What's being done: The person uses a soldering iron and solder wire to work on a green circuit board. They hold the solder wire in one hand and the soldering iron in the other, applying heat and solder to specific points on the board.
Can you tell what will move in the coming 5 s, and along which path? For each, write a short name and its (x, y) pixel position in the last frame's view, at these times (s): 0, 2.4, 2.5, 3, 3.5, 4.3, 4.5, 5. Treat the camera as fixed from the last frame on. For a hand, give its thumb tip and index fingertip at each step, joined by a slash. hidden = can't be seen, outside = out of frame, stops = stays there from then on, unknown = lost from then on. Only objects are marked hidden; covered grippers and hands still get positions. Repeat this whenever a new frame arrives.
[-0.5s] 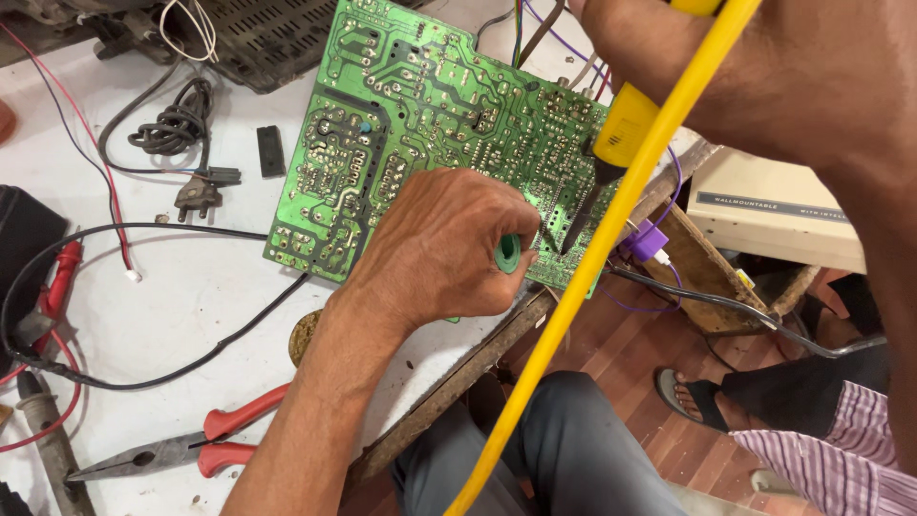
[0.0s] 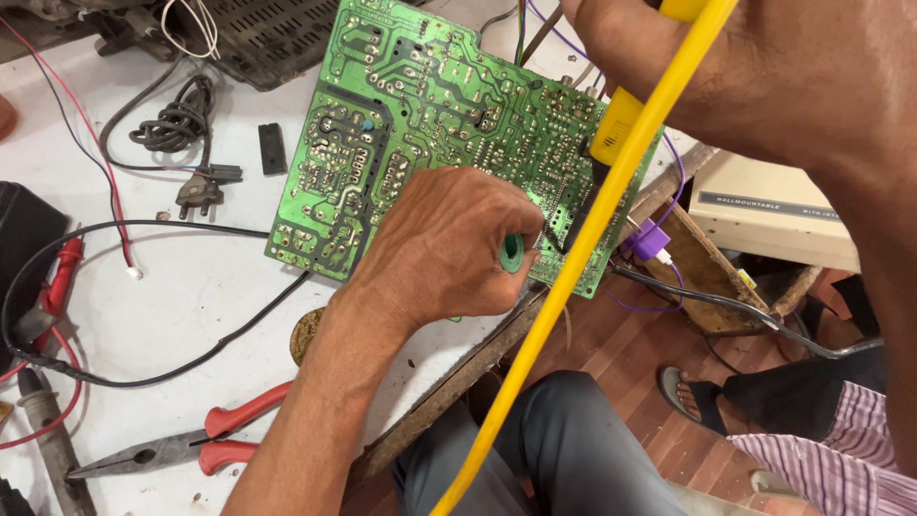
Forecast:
left hand: (514, 243)/(504, 257) (533, 260)/(515, 245) (533, 265)/(523, 244) (532, 265)/(529, 241) (531, 269)/(521, 248) (529, 268)/(530, 239) (522, 263)/(518, 243) (520, 261)/(516, 240)
right hand: (616, 13)/(628, 20) (563, 12)/(603, 32) (555, 8)/(593, 25) (545, 9)/(588, 37) (577, 6)/(597, 47) (543, 15)/(576, 33) (542, 12)/(576, 29) (548, 20)/(598, 34)

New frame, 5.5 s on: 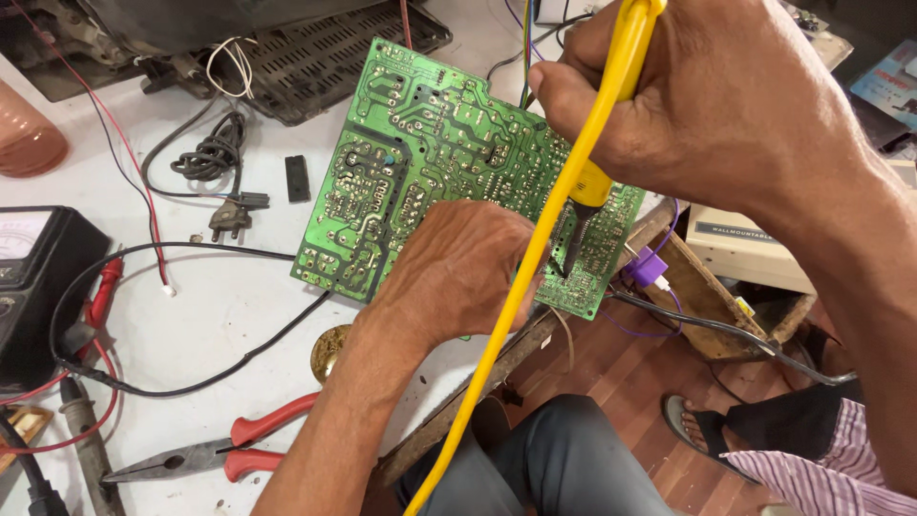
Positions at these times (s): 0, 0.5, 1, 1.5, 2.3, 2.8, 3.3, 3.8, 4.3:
yellow soldering iron: (592, 186) (614, 166) (839, 274) (722, 451) (690, 435) (687, 432) (687, 433) (686, 434) (738, 424)
green solder wire spool: (519, 273) (519, 271) (517, 276) (516, 273) (519, 278) (518, 277) (519, 279) (518, 279) (503, 246)
left hand: (525, 279)/(510, 275) (535, 286)/(520, 265) (526, 278)/(514, 275) (530, 271)/(507, 271) (523, 276)/(508, 281) (527, 275)/(509, 279) (528, 277)/(513, 282) (524, 276)/(507, 280) (539, 247)/(513, 242)
right hand: (551, 88)/(632, 130) (564, 50)/(613, 59) (676, 234)/(693, 217) (748, 469)/(761, 438) (691, 461)/(729, 457) (687, 455)/(728, 454) (677, 470)/(717, 467) (684, 468)/(718, 460) (737, 444)/(772, 432)

